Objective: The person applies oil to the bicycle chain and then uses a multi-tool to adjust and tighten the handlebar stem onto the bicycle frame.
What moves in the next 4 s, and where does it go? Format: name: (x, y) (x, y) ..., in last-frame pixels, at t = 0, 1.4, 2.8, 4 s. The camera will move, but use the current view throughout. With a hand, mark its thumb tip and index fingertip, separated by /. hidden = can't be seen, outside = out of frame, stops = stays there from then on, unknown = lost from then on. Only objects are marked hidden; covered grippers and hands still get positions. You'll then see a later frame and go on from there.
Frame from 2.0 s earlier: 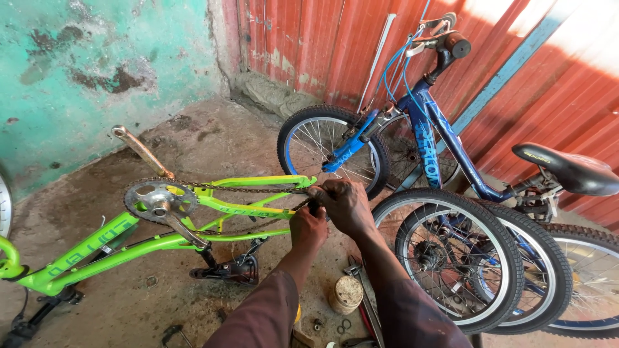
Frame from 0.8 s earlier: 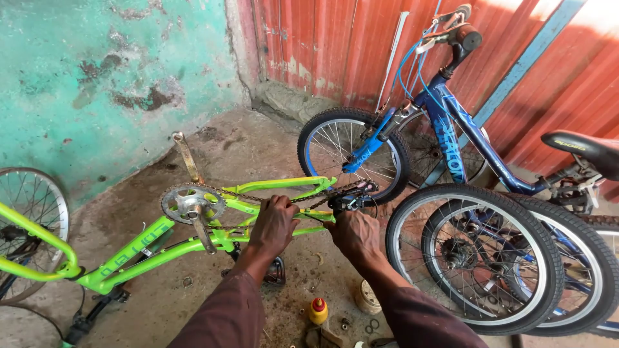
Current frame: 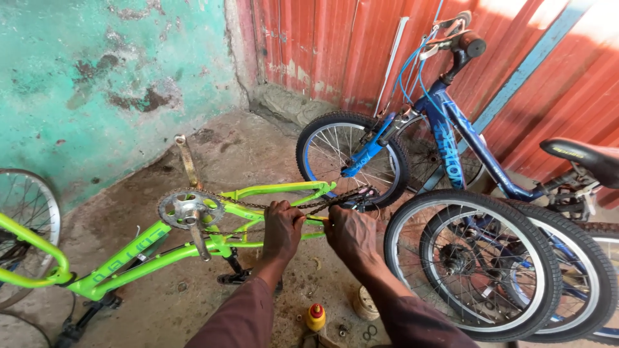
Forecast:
lime green bicycle frame: (201, 244) (211, 235) stops
left hand: (308, 217)/(303, 220) (354, 230)/(348, 188) (358, 204)/(361, 195) (359, 201)/(362, 193)
right hand: (329, 221)/(336, 223) (377, 204)/(373, 206) (379, 208)/(370, 213) (381, 229)/(364, 236)

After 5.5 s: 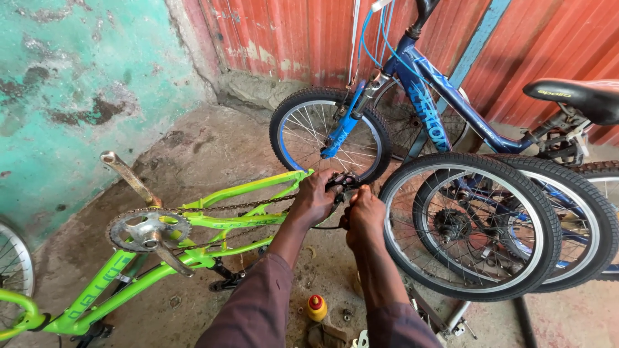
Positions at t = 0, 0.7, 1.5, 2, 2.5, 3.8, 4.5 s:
lime green bicycle frame: (179, 253) (180, 251) (179, 257) (166, 264) (173, 260) (173, 256) (174, 255)
left hand: (338, 190)/(341, 179) (332, 191)/(333, 176) (296, 185)/(299, 178) (276, 227)/(275, 233) (278, 221)/(280, 229) (283, 221)/(283, 227) (285, 210)/(280, 213)
right hand: (367, 186)/(354, 202) (359, 186)/(353, 211) (355, 183)/(349, 211) (350, 184)/(341, 209) (328, 215)/(333, 201) (307, 198)/(324, 199) (305, 198)/(322, 200)

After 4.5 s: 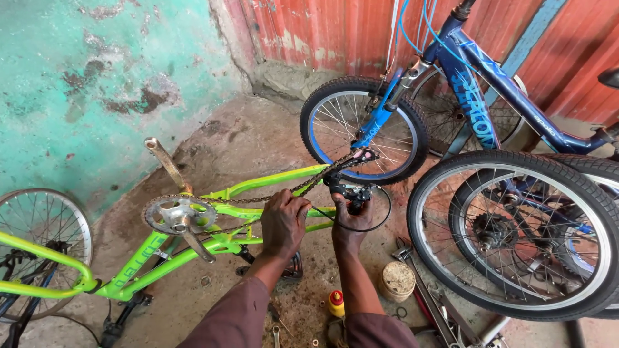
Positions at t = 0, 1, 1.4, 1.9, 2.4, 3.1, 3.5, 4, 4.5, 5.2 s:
lime green bicycle frame: (205, 241) (206, 242) (205, 242) (205, 241) (205, 244) (182, 264) (193, 261) (177, 264) (180, 268) (204, 265)
left hand: (312, 203)/(307, 206) (315, 213)/(307, 207) (317, 211)/(305, 208) (313, 212)/(305, 206) (303, 214)/(297, 191) (268, 232)/(252, 225) (210, 222)/(184, 235) (187, 218)/(188, 226) (169, 224)/(192, 229) (187, 225)/(208, 232)
right hand: (333, 192)/(351, 195) (329, 193)/(348, 196) (330, 196)/(348, 197) (354, 220)/(363, 213) (343, 222)/(332, 227) (296, 266)/(297, 256) (295, 291)/(299, 274) (299, 218)/(307, 227) (330, 196)/(305, 215) (358, 191)/(331, 207)

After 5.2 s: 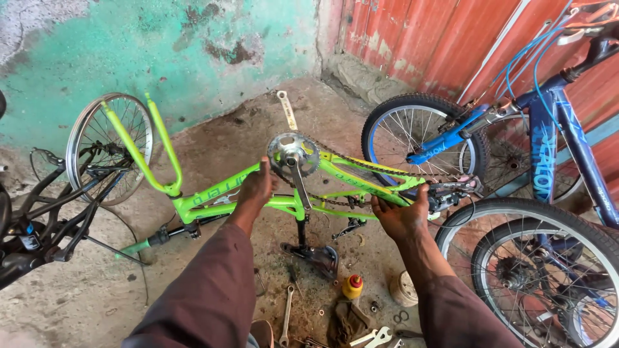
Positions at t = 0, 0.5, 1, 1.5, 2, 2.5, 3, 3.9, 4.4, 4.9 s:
lime green bicycle frame: (285, 198) (285, 197) (260, 176) (274, 129) (262, 126) (261, 153) (282, 144) (325, 173) (331, 177) (314, 178)
left hand: (268, 163)/(277, 176) (283, 210)/(277, 194) (253, 185)/(258, 177) (294, 134)/(287, 119) (278, 114)/(268, 104) (258, 127)/(258, 126) (275, 131)/(280, 130) (338, 223)/(317, 170) (303, 205)/(283, 195) (285, 218)/(273, 209)
right hand: (430, 184)/(395, 191) (408, 194)/(393, 192) (383, 156)/(369, 148) (300, 292)/(290, 286) (450, 212)/(469, 218) (432, 239)/(428, 249) (405, 265)/(394, 279) (372, 180)/(356, 194) (359, 192)/(342, 205) (327, 232)/(346, 213)

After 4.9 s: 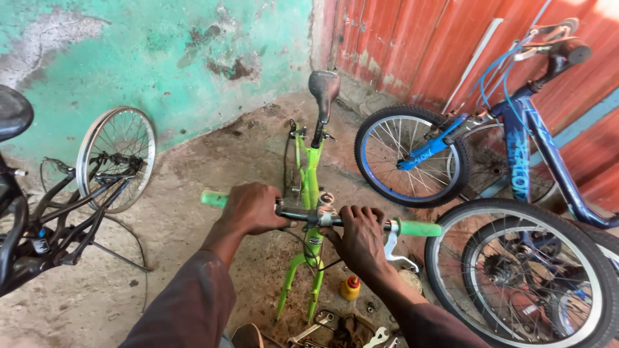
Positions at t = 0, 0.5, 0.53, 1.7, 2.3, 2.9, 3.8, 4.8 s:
lime green bicycle frame: (310, 181) (305, 181) (304, 180) (295, 178) (305, 181) (311, 183) (305, 180) (311, 182)
left hand: (283, 219)/(272, 212) (292, 211)/(277, 204) (291, 211)/(276, 205) (307, 196)/(312, 180) (310, 208)/(327, 185) (313, 217)/(332, 187) (290, 207)/(293, 184) (298, 214)/(305, 187)
right hand: (323, 234)/(340, 216) (327, 224)/(348, 214) (328, 226)/(349, 216) (324, 229)/(343, 223) (325, 234)/(344, 227) (327, 237)/(352, 231) (303, 226)/(320, 213) (314, 231)/(330, 221)

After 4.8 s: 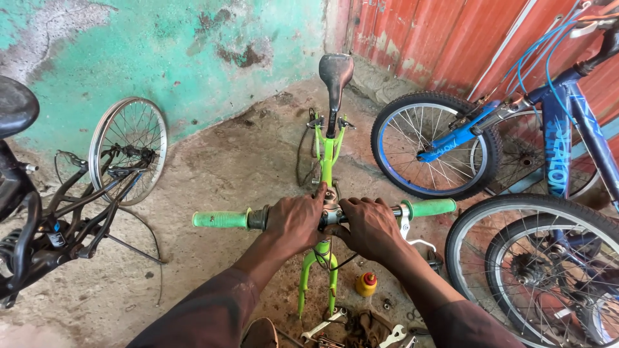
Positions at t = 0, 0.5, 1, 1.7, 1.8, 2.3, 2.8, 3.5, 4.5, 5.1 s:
lime green bicycle frame: (326, 176) (333, 175) (326, 174) (318, 174) (319, 175) (327, 177) (333, 172) (332, 173) (343, 184) (350, 188)
left hand: (312, 210)/(320, 181) (319, 241)/(327, 195) (319, 231)/(332, 188) (316, 198)/(332, 173) (320, 206)/(331, 179) (320, 239)/(335, 194) (332, 198)/(336, 175) (333, 214)/(331, 205) (342, 223)/(342, 222) (351, 232)/(342, 218)
right hand: (329, 229)/(346, 218) (331, 226)/(347, 219) (332, 233)/(352, 226) (337, 234)/(351, 215) (336, 234)/(352, 216) (338, 233)/(356, 216) (355, 233)/(363, 215) (367, 217)/(374, 200) (377, 239)/(388, 233) (373, 234)/(382, 224)

